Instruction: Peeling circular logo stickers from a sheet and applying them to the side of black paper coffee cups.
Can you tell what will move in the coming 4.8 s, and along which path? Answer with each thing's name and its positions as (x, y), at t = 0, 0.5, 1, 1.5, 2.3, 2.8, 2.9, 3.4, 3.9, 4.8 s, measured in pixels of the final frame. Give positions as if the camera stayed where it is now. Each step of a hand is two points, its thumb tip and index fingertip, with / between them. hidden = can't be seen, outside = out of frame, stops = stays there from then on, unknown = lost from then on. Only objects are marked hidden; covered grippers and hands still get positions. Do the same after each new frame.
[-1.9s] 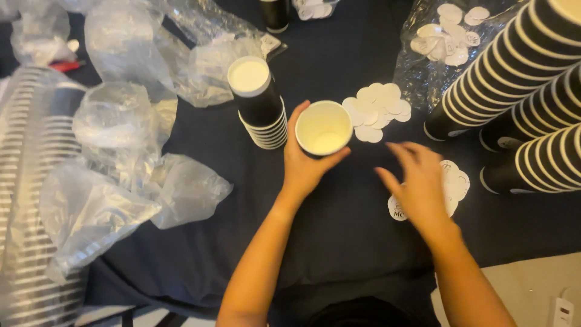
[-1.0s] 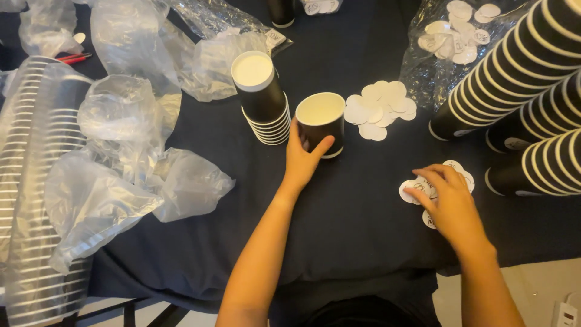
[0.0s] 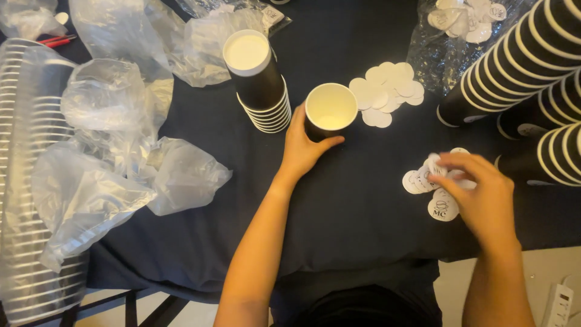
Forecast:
round white MC logo sticker: (436, 165) (376, 107) (343, 133) (346, 128) stops
left hand: (342, 138)/(314, 96) (341, 140)/(308, 114) (337, 134)/(332, 131) (340, 135)/(338, 130) (348, 140)/(350, 133) (348, 141)/(351, 135) stops
right hand: (428, 179)/(436, 162) (371, 105)/(373, 98) (352, 135)/(354, 117) (353, 132)/(357, 124) (353, 135)/(350, 132) stops

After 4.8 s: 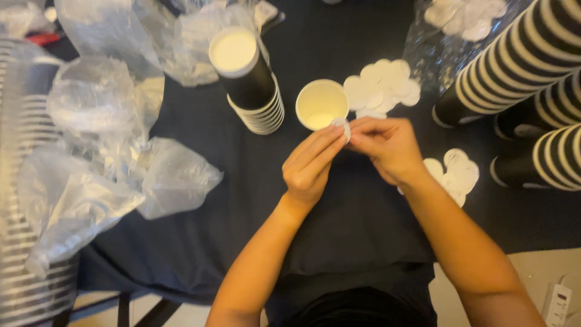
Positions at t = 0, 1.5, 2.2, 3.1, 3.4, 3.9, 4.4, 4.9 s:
black paper cup: (322, 106) (322, 106) (322, 106) (319, 117) (321, 118) (333, 125) stops
round white MC logo sticker: (341, 130) (319, 120) (340, 140) (347, 125) (342, 126) (341, 128) (341, 132) (342, 133)
left hand: (337, 142)/(347, 135) (309, 125)/(308, 125) (344, 147)/(327, 158) (334, 127)/(319, 105) (312, 114)/(329, 110) (321, 120)/(333, 107) (322, 121)/(332, 106) (326, 125)/(333, 106)
right hand: (348, 137)/(347, 131) (395, 92)/(395, 93) (346, 142)/(350, 139) (359, 119)/(359, 123) (357, 121)/(358, 126) stops

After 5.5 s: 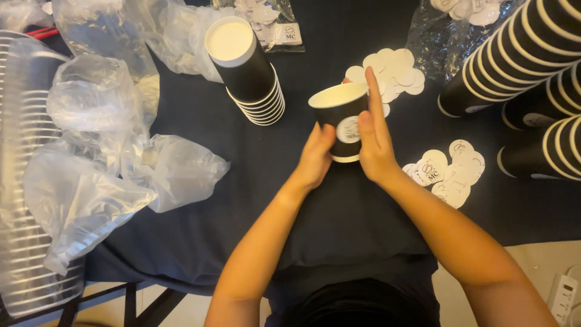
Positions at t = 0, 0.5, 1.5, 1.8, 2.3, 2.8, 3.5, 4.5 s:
black paper cup: (342, 121) (338, 118) outside outside hidden hidden hidden hidden
black paper cup: (239, 58) (239, 58) (239, 58) (268, 81) (336, 55) (364, 101) (328, 114) (316, 101)
short stack of upside-down black cups: (255, 97) (255, 97) (255, 97) (277, 104) (306, 112) (256, 98) stops
left hand: (334, 124)/(337, 100) (323, 124)/(335, 101) (293, 99)/(206, 90) (308, 109)/(248, 92) (336, 127)/(286, 80) (343, 161)/(277, 110) (345, 137)/(314, 89) (330, 122)/(305, 95)
right hand: (369, 110)/(372, 70) (345, 139)/(353, 77) outside (421, 69)/(561, 54) (309, 87)/(345, 12) (341, 124)/(377, 58) (427, 186)/(433, 160) (403, 136)/(401, 133)

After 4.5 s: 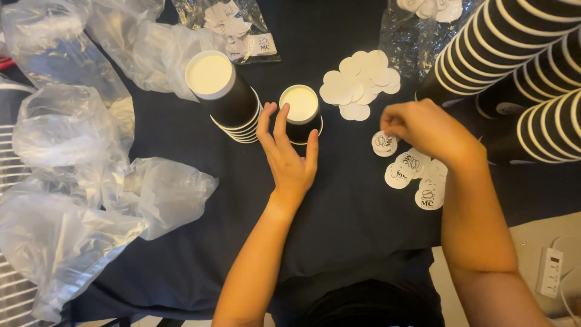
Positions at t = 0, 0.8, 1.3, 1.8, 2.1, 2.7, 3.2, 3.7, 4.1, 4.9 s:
round white MC logo sticker: hidden (323, 128) (326, 130) (327, 131) (327, 130) (328, 131) (335, 133) (308, 123) (318, 127) (344, 110)
left hand: (315, 128)/(286, 104) (331, 140)/(327, 136) (332, 140)/(331, 137) (332, 142)/(330, 137) (332, 142)/(332, 138) (332, 144)/(334, 139) (342, 150)/(334, 137) (298, 132)/(296, 132) (312, 135)/(309, 140) (332, 130)/(294, 98)
right hand: (387, 134)/(385, 131) (338, 135)/(335, 129) (338, 140)/(334, 133) (339, 141)/(336, 133) (340, 140)/(338, 133) (338, 141)/(337, 137) (338, 140)/(339, 136) (365, 98)/(368, 99) (349, 114)/(349, 117) (353, 104)/(348, 105)

